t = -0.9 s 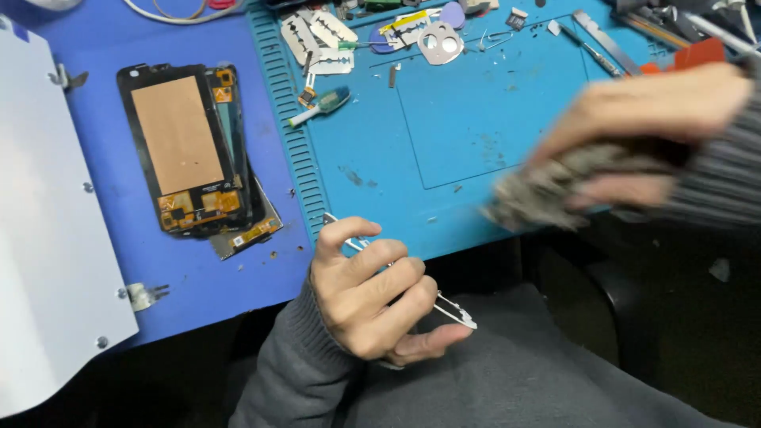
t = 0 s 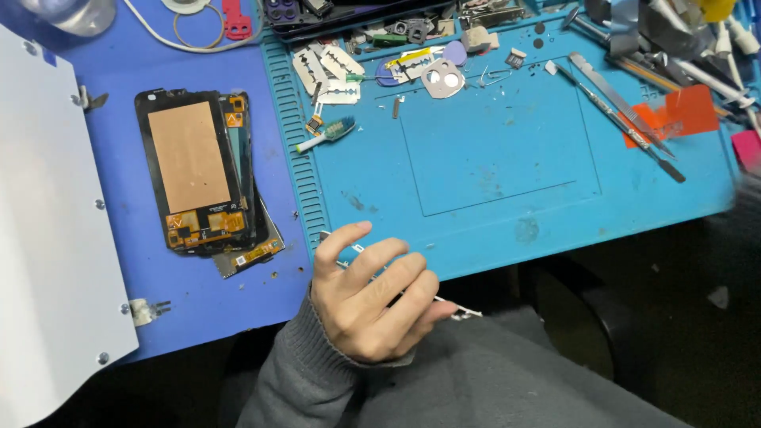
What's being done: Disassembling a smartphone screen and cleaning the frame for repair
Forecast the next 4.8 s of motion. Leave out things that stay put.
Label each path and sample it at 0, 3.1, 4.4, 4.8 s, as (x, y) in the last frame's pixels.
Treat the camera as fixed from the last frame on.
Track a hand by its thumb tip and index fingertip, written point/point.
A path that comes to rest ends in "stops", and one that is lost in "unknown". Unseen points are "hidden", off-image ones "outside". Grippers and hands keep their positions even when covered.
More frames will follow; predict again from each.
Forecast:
white phone bezel frame: (398, 276) (491, 209) (489, 204) (489, 202)
thin metal scraping knife: (620, 122) (731, 169) (677, 244) (668, 224)
left hand: (446, 310)/(422, 285) (578, 220)/(582, 192) (571, 209)/(576, 182) (575, 207)/(577, 182)
right hand: (528, 191)/(507, 162) (716, 154)/(681, 166) (637, 240)/(598, 215) (632, 243)/(608, 207)

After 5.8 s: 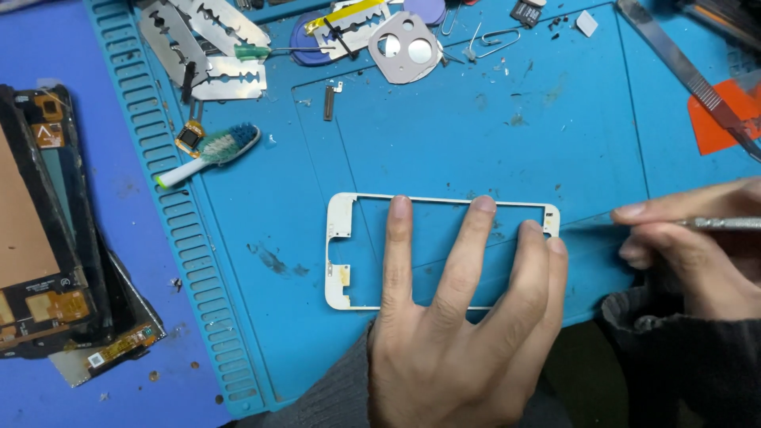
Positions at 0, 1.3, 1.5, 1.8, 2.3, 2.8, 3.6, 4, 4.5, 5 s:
thin metal scraping knife: (696, 224) (663, 241) (663, 240) (662, 240) (655, 253) (654, 253) (650, 263) (650, 256) (655, 262) (668, 249)
left hand: (554, 270)/(558, 241) (558, 277)/(557, 249) (558, 280)/(559, 247) (562, 272)/(560, 245) (555, 272)/(554, 245) (553, 282)/(554, 241) (557, 283)/(555, 246) (552, 287)/(552, 245) (556, 308)/(549, 242) (567, 321)/(555, 243)
right hand: (647, 204)/(621, 221) (622, 209)/(622, 244) (615, 204)/(615, 222) (615, 206)/(626, 243) (601, 222)/(607, 239) (596, 214)/(598, 225) (606, 241)/(591, 228) (604, 218)/(592, 222) (608, 213)/(603, 237) (633, 200)/(608, 232)

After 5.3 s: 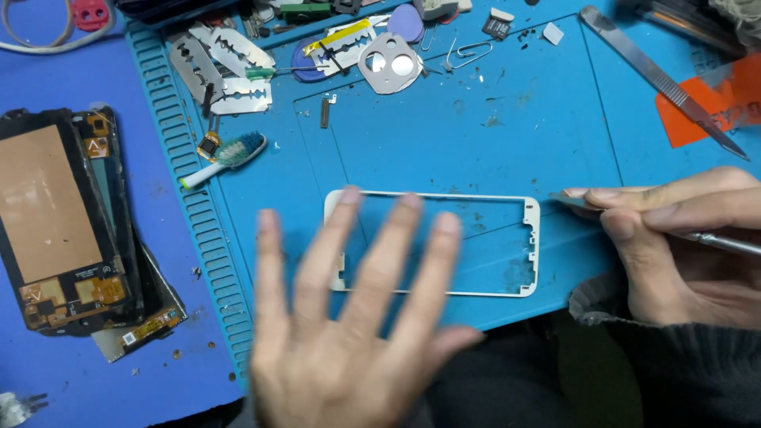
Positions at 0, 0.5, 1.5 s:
white phone bezel frame: (430, 244) (465, 253) (449, 413)
thin metal scraping knife: (672, 229) (694, 236) (670, 355)
left hand: (503, 325)/(457, 223) (479, 371)/(401, 237) outside
right hand: (613, 177)/(619, 224) (620, 181)/(637, 222) (544, 308)/(565, 310)

